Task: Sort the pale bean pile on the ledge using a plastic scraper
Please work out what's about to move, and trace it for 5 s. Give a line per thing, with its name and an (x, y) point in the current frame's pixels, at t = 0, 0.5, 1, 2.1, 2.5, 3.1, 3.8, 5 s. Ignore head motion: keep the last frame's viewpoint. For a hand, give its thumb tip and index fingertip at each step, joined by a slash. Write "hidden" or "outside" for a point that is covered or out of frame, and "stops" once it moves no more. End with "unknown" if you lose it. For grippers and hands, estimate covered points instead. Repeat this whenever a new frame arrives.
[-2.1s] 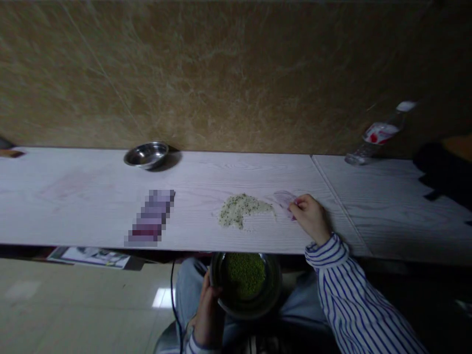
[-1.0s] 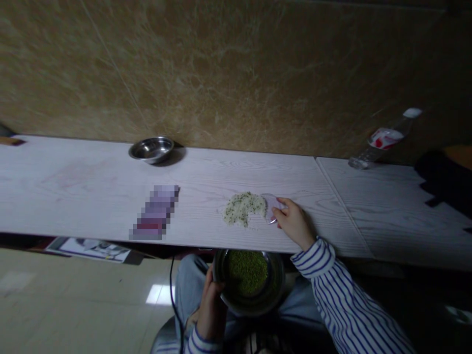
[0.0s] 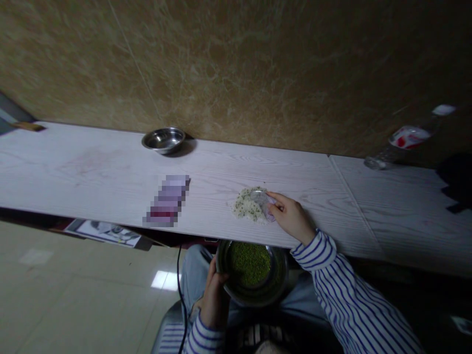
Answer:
clear plastic scraper: (263, 203) (259, 205) (260, 208) (271, 226) (274, 225) (273, 228) (272, 234) (270, 228)
right hand: (269, 204)/(262, 193) (264, 207)/(257, 197) (267, 209)/(258, 198) (281, 225)/(270, 216) (285, 224)/(274, 216) (285, 228)/(274, 219) (286, 232)/(273, 223) (282, 226)/(270, 219)

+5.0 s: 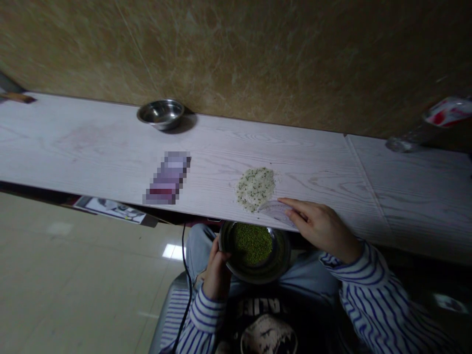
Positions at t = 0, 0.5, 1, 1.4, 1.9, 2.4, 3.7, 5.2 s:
clear plastic scraper: (275, 210) (272, 209) (272, 208) (269, 212) (271, 213) (268, 212) stops
right hand: (289, 209)/(276, 201) (286, 209)/(274, 200) (284, 208)/(273, 198) (284, 212)/(272, 201) (284, 211)/(271, 202) (281, 211)/(267, 203) stops

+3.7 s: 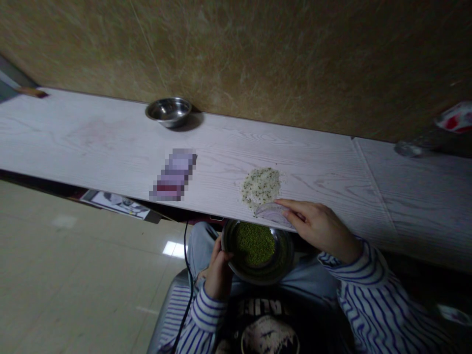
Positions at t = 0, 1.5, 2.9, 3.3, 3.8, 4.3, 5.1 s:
clear plastic scraper: (272, 211) (271, 212) (262, 208) (269, 207) (283, 208) (274, 213) (263, 207)
right hand: (287, 211)/(272, 202) (284, 211)/(271, 202) (276, 205)/(262, 198) (283, 205)/(269, 197) (295, 206)/(282, 198) (288, 211)/(273, 204) (277, 206)/(263, 198)

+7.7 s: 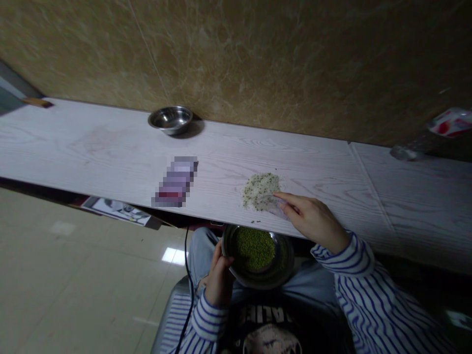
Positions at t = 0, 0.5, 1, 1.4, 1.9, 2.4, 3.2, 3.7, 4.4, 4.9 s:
clear plastic scraper: (271, 204) (276, 211) (273, 209) (272, 212) (275, 216) (272, 213) (268, 213) (273, 211) (267, 211) (272, 206)
right hand: (283, 203)/(271, 195) (290, 210)/(277, 201) (285, 208)/(273, 199) (286, 211)/(273, 202) (288, 214)/(274, 205) (285, 212)/(272, 203) (282, 211)/(268, 203) (285, 209)/(272, 200) (281, 210)/(268, 202) (284, 206)/(273, 197)

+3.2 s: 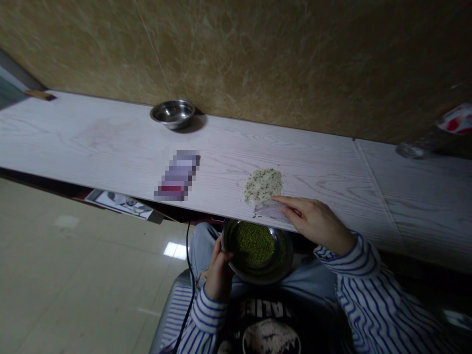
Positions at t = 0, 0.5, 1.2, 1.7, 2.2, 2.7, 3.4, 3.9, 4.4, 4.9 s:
clear plastic scraper: (270, 208) (275, 206) (269, 206) (274, 202) (273, 207) (272, 203) (265, 205) (268, 212) (287, 205) (280, 196)
right hand: (284, 207)/(270, 198) (287, 204)/(275, 195) (284, 206)/(270, 197) (287, 202)/(276, 192) (286, 206)/(274, 197) (286, 204)/(274, 194) (278, 204)/(265, 195) (281, 212)/(266, 203) (300, 206)/(288, 196) (290, 196)/(278, 188)

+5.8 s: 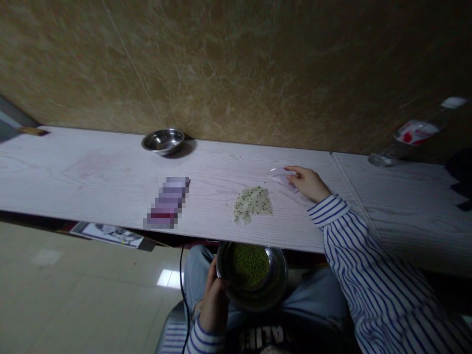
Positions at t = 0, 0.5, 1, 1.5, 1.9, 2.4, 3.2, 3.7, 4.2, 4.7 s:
clear plastic scraper: (282, 177) (269, 178) (266, 185) (268, 192) (269, 198) (270, 202) (270, 208) (298, 199) (293, 209) (293, 216)
left hand: (226, 273)/(223, 251) (225, 273)/(223, 250) (225, 273)/(222, 250) (224, 274)/(223, 253) (227, 277)/(224, 255) (229, 278)/(225, 253) (231, 280)/(227, 253) stops
right hand: (287, 176)/(283, 169) (272, 176)/(265, 172) (267, 181)/(260, 178) (269, 189)/(260, 185) (268, 195)/(259, 191) (270, 200)/(260, 195) (278, 205)/(266, 198) (306, 199)/(298, 192) (300, 207)/(290, 198) (303, 215)/(292, 206)

